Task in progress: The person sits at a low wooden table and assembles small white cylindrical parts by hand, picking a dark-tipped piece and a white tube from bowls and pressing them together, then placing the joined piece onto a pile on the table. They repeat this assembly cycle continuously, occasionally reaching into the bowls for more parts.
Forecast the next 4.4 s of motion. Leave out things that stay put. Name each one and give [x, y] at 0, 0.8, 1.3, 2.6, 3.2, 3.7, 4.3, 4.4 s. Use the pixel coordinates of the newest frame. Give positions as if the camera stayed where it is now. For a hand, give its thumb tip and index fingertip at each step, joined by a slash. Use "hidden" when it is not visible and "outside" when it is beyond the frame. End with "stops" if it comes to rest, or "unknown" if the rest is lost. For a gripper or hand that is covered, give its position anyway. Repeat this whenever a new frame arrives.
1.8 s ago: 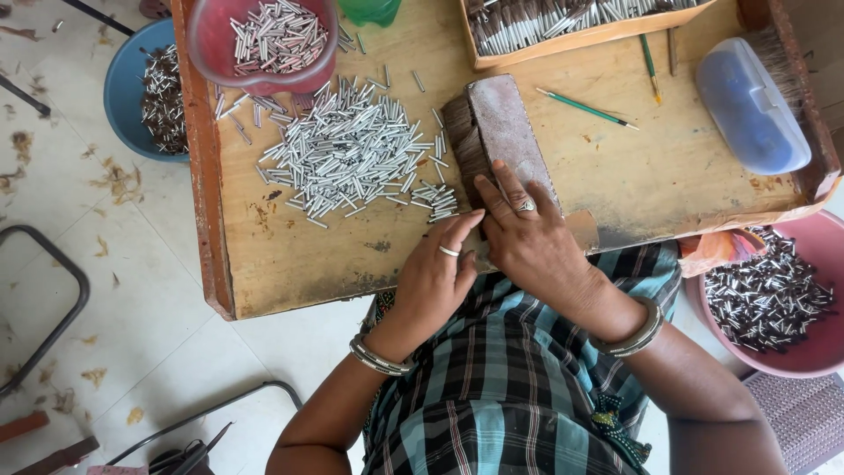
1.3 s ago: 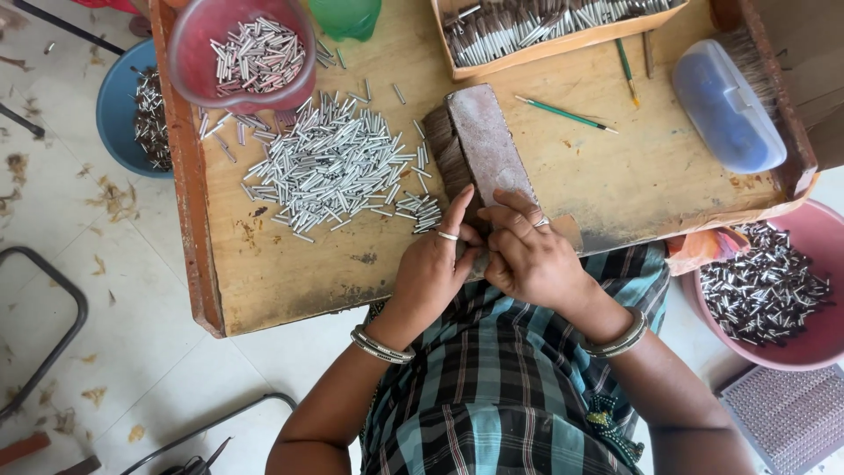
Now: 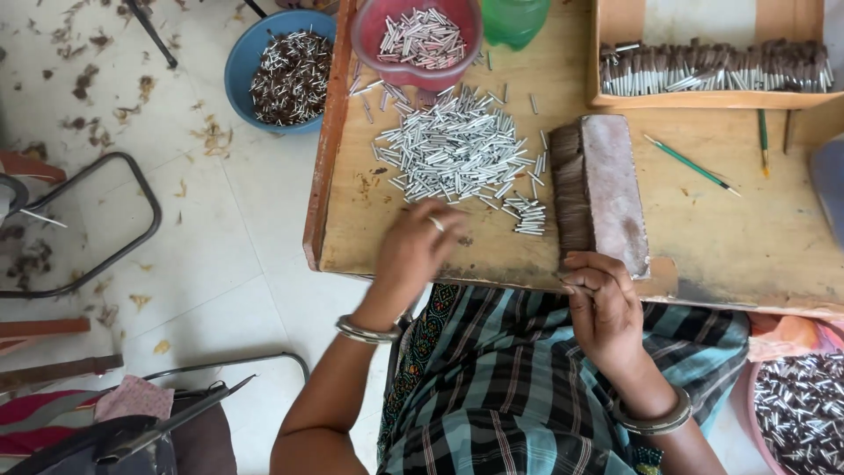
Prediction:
small white metal tube: hidden [568, 284] [581, 297] [569, 279] hidden hidden hidden hidden
tuft of brown bristles: [564, 276] [580, 286] [588, 300] [560, 274] hidden hidden hidden hidden
left hand: [462, 232]/[463, 218] [563, 290]/[573, 280] [570, 296]/[584, 284] [556, 279]/[562, 252] [534, 266]/[557, 225] [547, 267]/[566, 202] [572, 270]/[576, 269] [569, 269]/[572, 271]
right hand: [567, 281]/[573, 276] [587, 290]/[588, 288] [584, 306]/[590, 298] [574, 291]/[585, 273] [560, 258]/[562, 227] [571, 268]/[574, 259] [584, 312]/[595, 264] [565, 301]/[587, 271]

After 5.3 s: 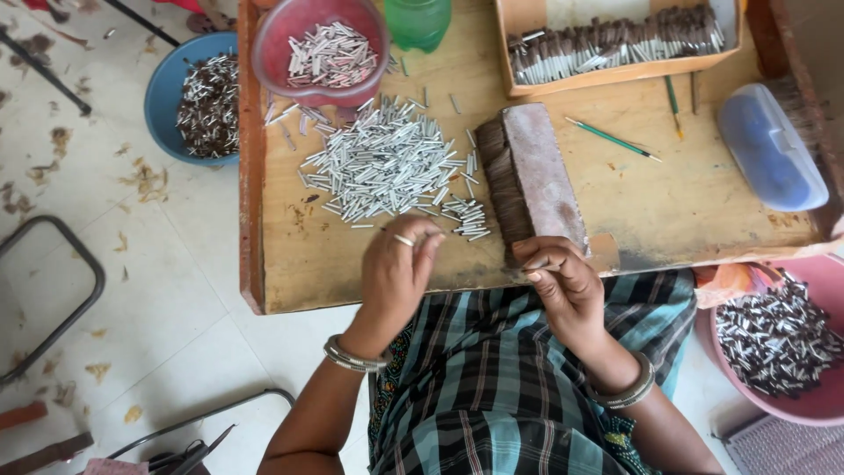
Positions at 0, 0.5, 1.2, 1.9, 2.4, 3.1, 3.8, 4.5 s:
small white metal tube: hidden [525, 279] [537, 295] [538, 300] [488, 232] hidden hidden hidden
tuft of brown bristles: [522, 269] [537, 279] [520, 290] [522, 297] hidden hidden hidden hidden
left hand: [442, 236]/[433, 232] [517, 283]/[526, 272] [528, 299]/[529, 274] [525, 304]/[521, 274] [496, 252]/[491, 227] [471, 227]/[473, 204] [474, 252]/[475, 199] [506, 255]/[511, 196]
right hand: [529, 270]/[528, 267] [539, 283]/[542, 279] [537, 315]/[548, 286] [551, 310]/[554, 298] [528, 251]/[537, 207] [493, 166]/[487, 149] [516, 260]/[517, 246] [517, 257]/[508, 222]

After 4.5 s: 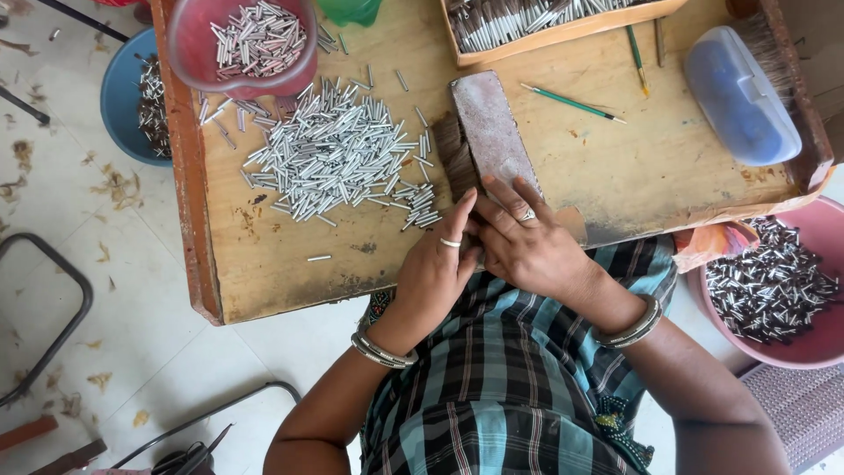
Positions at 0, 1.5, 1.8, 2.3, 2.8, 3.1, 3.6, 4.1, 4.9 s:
small white metal tube: [319, 257] [319, 257] [375, 267] [490, 288] [488, 294] [487, 297] [502, 304] [508, 314] [510, 301]
tuft of brown bristles: hidden [487, 279] [492, 280] [504, 283] [500, 289] [474, 289] [489, 295] [494, 304] [497, 292]
left hand: [475, 249]/[469, 190] [464, 281]/[471, 275] [355, 260]/[344, 258] [488, 289]/[492, 276] [482, 288]/[486, 274] [484, 294]/[482, 280] [498, 303]/[489, 277] [501, 310]/[490, 285] [502, 298]/[492, 269]
right hand: [486, 250]/[473, 216] [489, 285]/[493, 284] [488, 277]/[493, 273] [513, 284]/[513, 282] [503, 293]/[505, 286] [506, 307]/[507, 291] [510, 312]/[515, 292] [522, 310]/[520, 298] [525, 299]/[527, 289]

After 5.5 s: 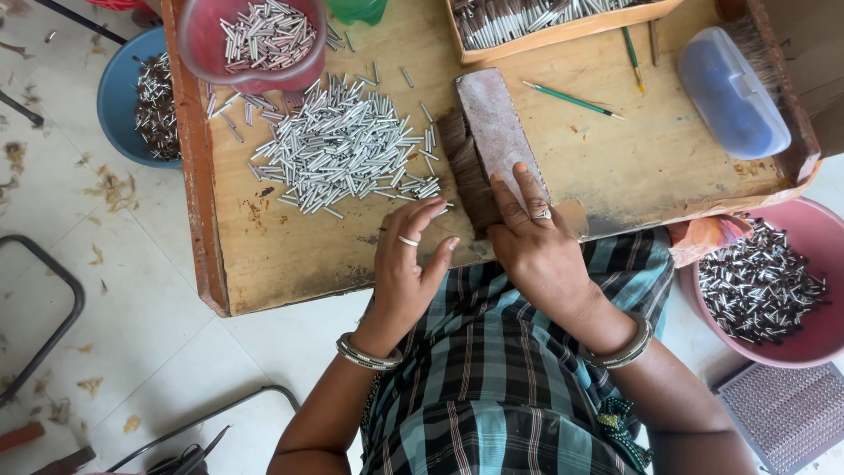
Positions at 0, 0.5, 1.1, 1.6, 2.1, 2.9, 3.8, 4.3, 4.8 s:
small white metal tube: [334, 212] [334, 212] [334, 212] [334, 212] [390, 229] [502, 261] [508, 283] [511, 278] hidden
tuft of brown bristles: hidden hidden [515, 272] [497, 255] [494, 254] [513, 260] [492, 277] [495, 274] hidden
left hand: [452, 238]/[440, 202] [487, 241]/[484, 177] [506, 287]/[514, 271] [480, 259]/[490, 261] [358, 216]/[352, 212] [492, 266]/[496, 249] [500, 286]/[492, 253] [499, 283]/[489, 245] [444, 232]/[434, 197]
right hand: [500, 235]/[502, 230] [493, 236]/[484, 210] [513, 286]/[506, 277] [492, 268]/[500, 258] [493, 255]/[496, 248] [511, 267]/[517, 261] [516, 290]/[516, 273] [519, 284]/[526, 271] [497, 238]/[496, 227]

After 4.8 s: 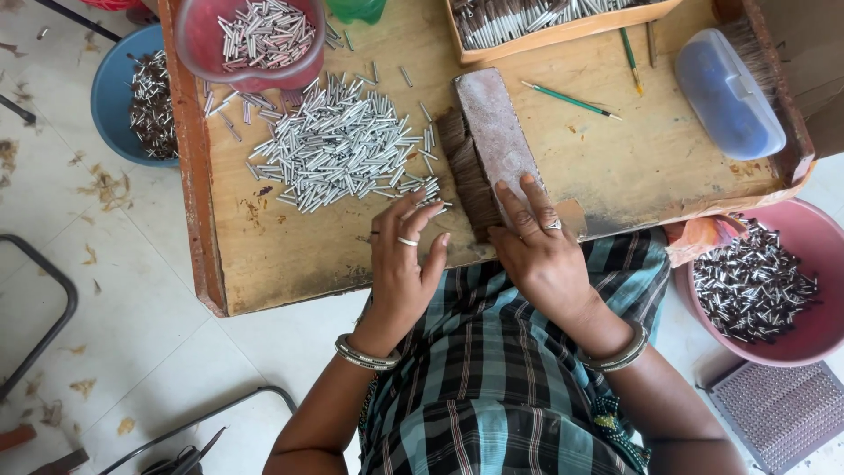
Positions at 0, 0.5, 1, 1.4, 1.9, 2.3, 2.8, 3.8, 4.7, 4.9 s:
small white metal tube: hidden hidden hidden hidden hidden hidden [501, 264] [509, 280] [512, 281] [499, 265]
tuft of brown bristles: hidden hidden [520, 248] [512, 252] [504, 249] [502, 255] [510, 264] [493, 278] [497, 280] [484, 264]
left hand: [446, 236]/[436, 202] [482, 243]/[481, 183] [503, 258]/[502, 199] [503, 262]/[507, 251] [490, 252]/[492, 245] [408, 207]/[399, 200] [493, 269]/[502, 258] [502, 285]/[497, 257] [504, 287]/[496, 254] [490, 271]/[484, 244]
right hand: [498, 242]/[498, 231] [488, 242]/[479, 210] [534, 253]/[534, 245] [511, 281]/[500, 250] [504, 259]/[511, 254] [507, 257]/[513, 251] [518, 267]/[518, 262] [517, 294]/[518, 272] [519, 290]/[523, 275] [508, 275]/[513, 261]

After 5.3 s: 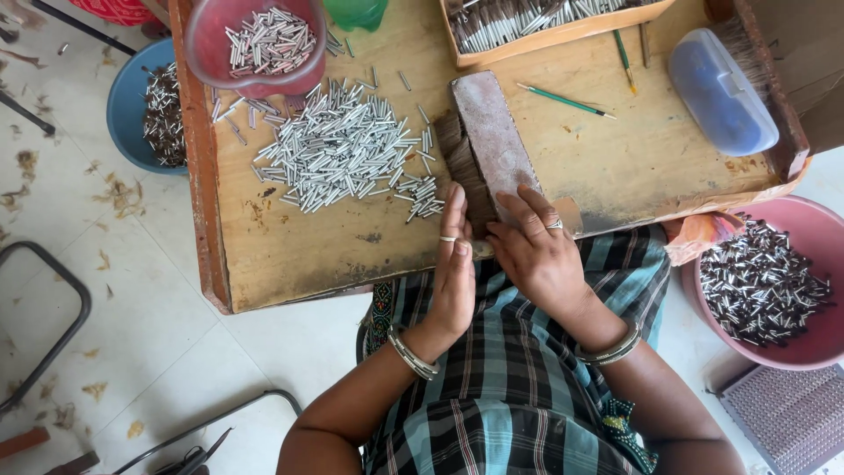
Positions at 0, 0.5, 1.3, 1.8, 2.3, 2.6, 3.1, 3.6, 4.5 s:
tuft of brown bristles: hidden hidden [512, 257] [499, 249] [490, 245] [509, 247] [511, 253] [487, 260] [497, 247]
left hand: [461, 245]/[455, 189] [470, 244]/[459, 190] [502, 273]/[511, 230] [489, 248]/[499, 251] [426, 209]/[420, 193] [408, 197]/[398, 195] [493, 261]/[500, 248] [497, 266]/[497, 250] [495, 259]/[489, 236]
right hand: [495, 239]/[495, 222] [492, 226]/[488, 202] [525, 267]/[521, 253] [493, 277]/[502, 248] [497, 250]/[500, 243] [505, 249]/[509, 244] [512, 257]/[516, 253] [510, 279]/[515, 260] [526, 247]/[525, 230]

